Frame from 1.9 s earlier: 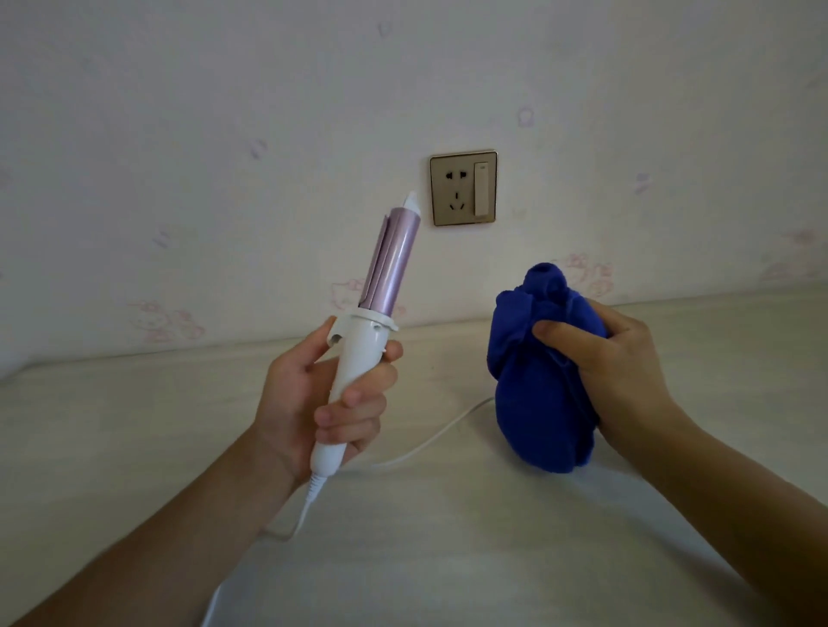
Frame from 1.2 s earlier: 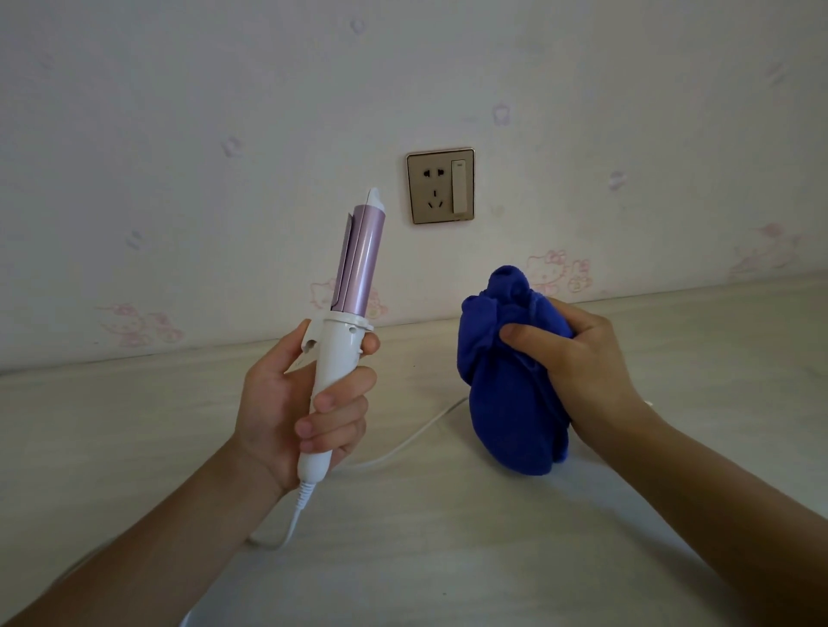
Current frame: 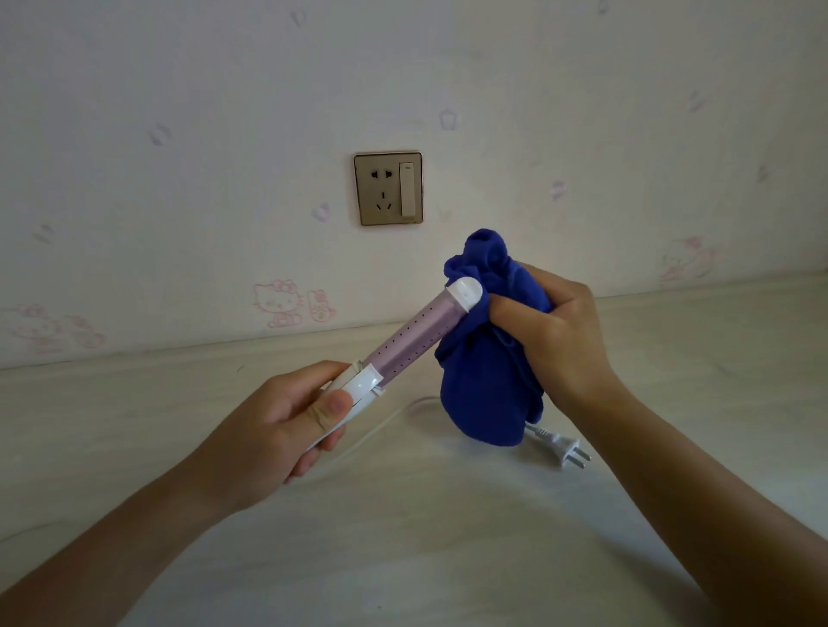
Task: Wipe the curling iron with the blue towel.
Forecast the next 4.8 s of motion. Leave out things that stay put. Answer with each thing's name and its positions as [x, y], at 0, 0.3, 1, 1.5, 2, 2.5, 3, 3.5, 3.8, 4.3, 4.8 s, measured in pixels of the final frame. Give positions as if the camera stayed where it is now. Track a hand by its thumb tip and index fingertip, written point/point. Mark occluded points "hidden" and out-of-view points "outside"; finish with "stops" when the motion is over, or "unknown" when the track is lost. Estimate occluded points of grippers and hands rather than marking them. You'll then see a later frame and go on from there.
white and purple curling iron: [365, 380] [356, 382] [363, 372] [354, 377] [346, 381] [345, 382] [342, 376] [353, 370] [340, 379] [343, 370] [344, 389]
blue towel: [489, 349] [443, 422] [445, 399] [471, 372] [431, 421] [479, 366] [433, 415] [444, 402] [472, 371] [419, 419] [419, 435]
left hand: [345, 388]/[376, 385] [342, 387]/[369, 397] [348, 378]/[375, 380] [343, 382]/[365, 393] [340, 378]/[354, 403] [331, 387]/[355, 399] [330, 382]/[354, 396] [335, 377]/[359, 394] [324, 387]/[348, 401] [332, 375]/[350, 394] [331, 397]/[349, 413]
right hand: [482, 301]/[484, 306] [416, 380]/[405, 362] [424, 359]/[418, 347] [455, 331]/[452, 322] [407, 389]/[392, 362] [461, 328]/[461, 320] [409, 385]/[395, 358] [421, 368]/[416, 354] [458, 329]/[457, 315] [400, 393]/[393, 362] [398, 400]/[394, 383]

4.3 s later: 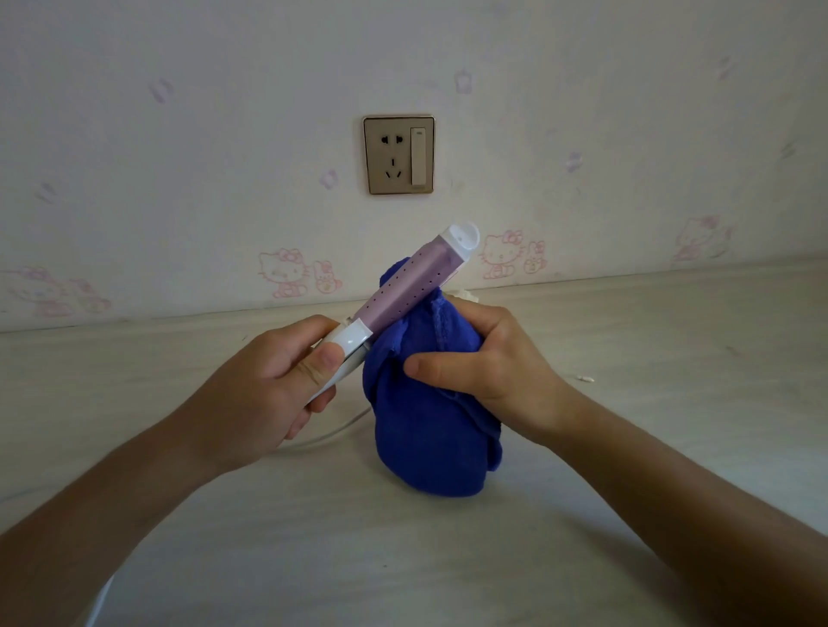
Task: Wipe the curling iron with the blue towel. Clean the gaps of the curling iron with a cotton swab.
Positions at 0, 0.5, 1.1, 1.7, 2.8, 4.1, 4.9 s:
white and purple curling iron: [352, 336] [352, 355] [313, 341] [325, 353] stops
blue towel: [427, 388] [426, 403] [487, 322] [555, 302] [573, 313] stops
cotton swab: [569, 376] [569, 376] [569, 376] [569, 376] [572, 367] [412, 412] [411, 399]
left hand: [341, 340]/[358, 361] [340, 363]/[356, 381] [300, 351]/[310, 353] [335, 376]/[326, 349] [535, 356]/[537, 338] [400, 416]/[402, 421] [405, 397]/[396, 409]
right hand: [408, 361]/[402, 331] [405, 369]/[402, 351] [482, 305]/[484, 285] [553, 292]/[556, 265] [583, 369]/[582, 368] [426, 413]/[448, 431] [425, 399]/[452, 429]

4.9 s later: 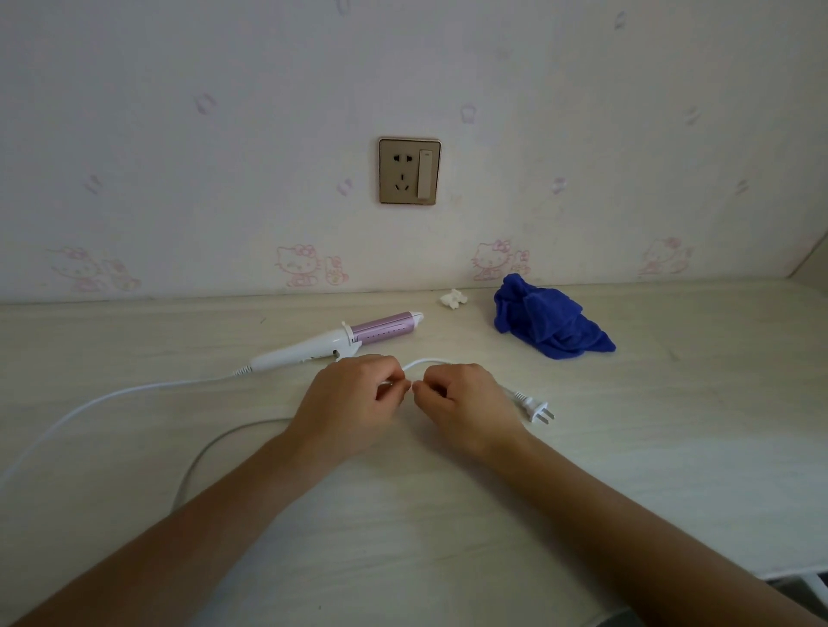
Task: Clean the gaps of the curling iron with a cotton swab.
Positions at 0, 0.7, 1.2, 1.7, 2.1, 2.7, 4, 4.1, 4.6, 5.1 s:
white and purple curling iron: [336, 341] [334, 342] [361, 330] [383, 333] [378, 346] [379, 351] [379, 352] [379, 353] [381, 354] [374, 349]
cotton swab: [411, 384] [392, 354] [401, 342] [417, 354] [415, 349] [408, 353] [405, 358] [404, 360] [403, 359] [393, 383]
left hand: [404, 381]/[397, 391] [344, 359]/[329, 338] [339, 305]/[365, 344] [368, 318]/[407, 340] [376, 335]/[391, 354] [379, 326]/[401, 354] [381, 328]/[400, 354] [379, 329]/[398, 355] [382, 329]/[402, 354] [374, 326]/[394, 348]
right hand: [419, 384]/[440, 408] [395, 354]/[392, 366] [403, 343]/[398, 345] [415, 351]/[412, 353] [417, 347]/[412, 352] [411, 355]/[405, 363] [407, 360]/[403, 369] [405, 364]/[401, 373] [406, 361]/[400, 362] [393, 384]/[388, 387]

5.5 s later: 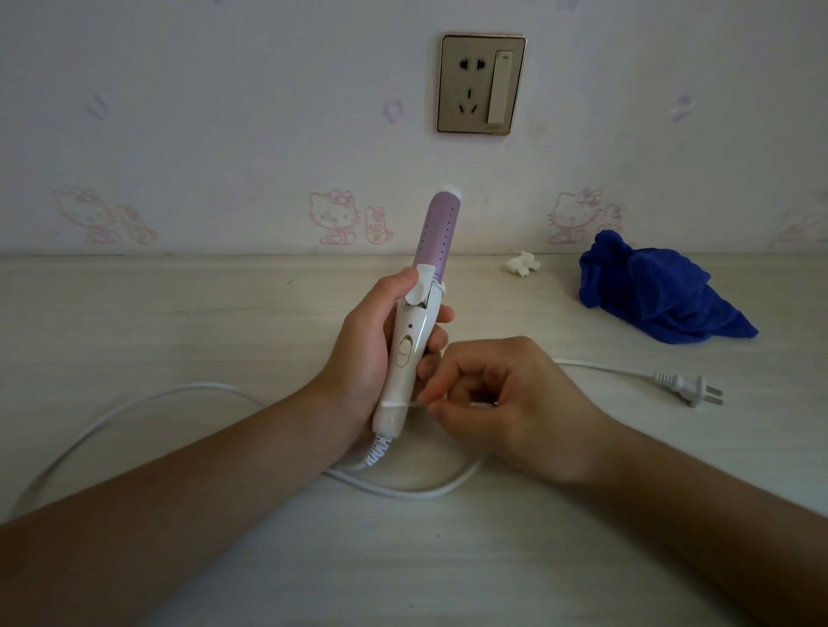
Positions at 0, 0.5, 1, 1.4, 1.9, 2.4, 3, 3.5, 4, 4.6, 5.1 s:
white and purple curling iron: [419, 310] [417, 311] [434, 323] [441, 328] [438, 324] [432, 315] [437, 323] [428, 326] [429, 320] [422, 317] [423, 316]
cotton swab: [430, 405] [424, 414] [468, 330] [477, 317] [441, 366] [419, 424] [462, 329] [463, 328] [453, 333] [419, 405] [421, 407]
left hand: [417, 274]/[453, 310] [414, 261]/[445, 311] [426, 280]/[467, 323] [427, 284]/[476, 329] [420, 282]/[476, 322] [407, 279]/[467, 311] [417, 285]/[471, 316] [411, 270]/[469, 326] [422, 265]/[472, 316] [412, 265]/[464, 314] [417, 273]/[459, 310]
right hand: [433, 397]/[427, 401] [429, 409]/[420, 414] [470, 333]/[466, 337] [481, 317]/[477, 322] [445, 369]/[439, 374] [424, 424]/[420, 430] [468, 333]/[466, 341] [468, 330]/[465, 336] [461, 338]/[453, 342] [422, 406]/[413, 409] [424, 406]/[418, 408]

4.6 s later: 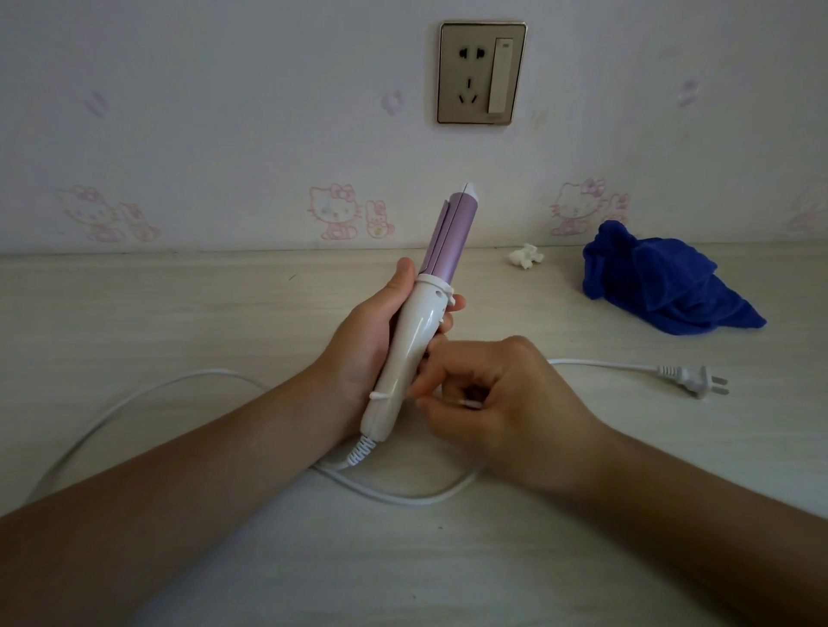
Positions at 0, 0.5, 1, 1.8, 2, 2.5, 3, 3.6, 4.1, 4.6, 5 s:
white and purple curling iron: [423, 310] [424, 310] [449, 306] [434, 299] [423, 298] [416, 284] [448, 309] [447, 313] [435, 301] [427, 297] [417, 289]
cotton swab: [420, 398] [423, 401] [481, 294] [455, 335] [448, 351] [439, 374] [484, 297] [476, 312] [461, 332] [449, 354] [428, 394]
left hand: [412, 258]/[466, 306] [418, 266]/[461, 303] [435, 264]/[479, 294] [445, 252]/[469, 284] [450, 264]/[459, 282] [436, 248]/[449, 269] [451, 265]/[486, 301] [450, 269]/[488, 301] [432, 264]/[459, 297] [424, 260]/[459, 289] [409, 254]/[454, 283]
right hand: [423, 399]/[414, 402] [426, 399]/[420, 402] [493, 297]/[483, 305] [461, 341]/[452, 344] [451, 355]/[448, 364] [444, 373]/[443, 381] [485, 304]/[482, 312] [483, 311]/[483, 320] [470, 333]/[464, 338] [453, 355]/[449, 364] [434, 390]/[432, 399]

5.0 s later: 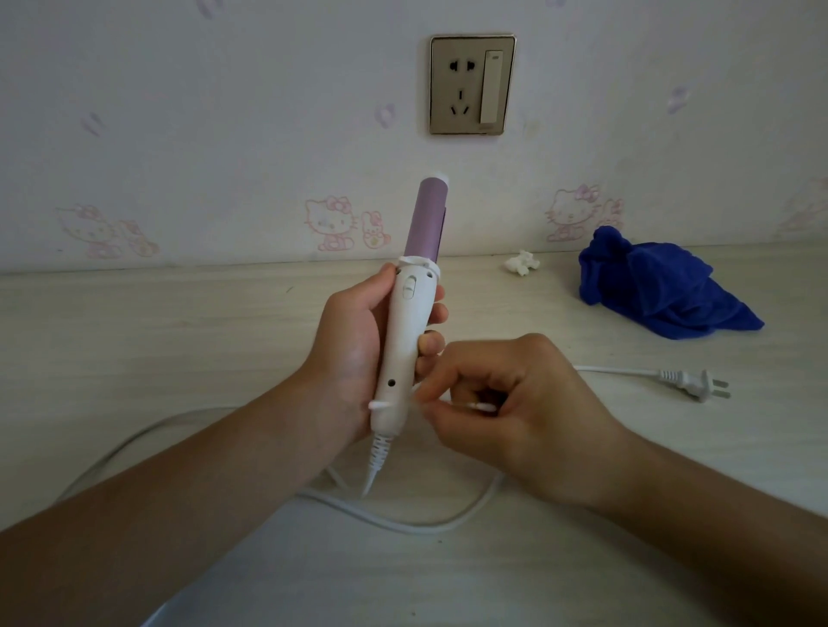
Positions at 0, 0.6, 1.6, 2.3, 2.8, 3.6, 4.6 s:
white and purple curling iron: [413, 300] [433, 318] [443, 331] [428, 319] [418, 310] [438, 314] [435, 315]
cotton swab: [424, 406] [481, 298] [482, 308] [443, 361] [430, 395] [476, 301] [471, 305]
left hand: [403, 266]/[449, 293] [427, 266]/[475, 313] [433, 281]/[488, 319] [418, 270]/[475, 310] [406, 264]/[459, 297] [433, 253]/[484, 302] [425, 258]/[483, 294]
right hand: [430, 402]/[429, 411] [488, 304]/[484, 308] [487, 313]/[482, 321] [456, 361]/[447, 365] [437, 388]/[429, 396] [487, 313]/[479, 318] [481, 309]/[475, 318]

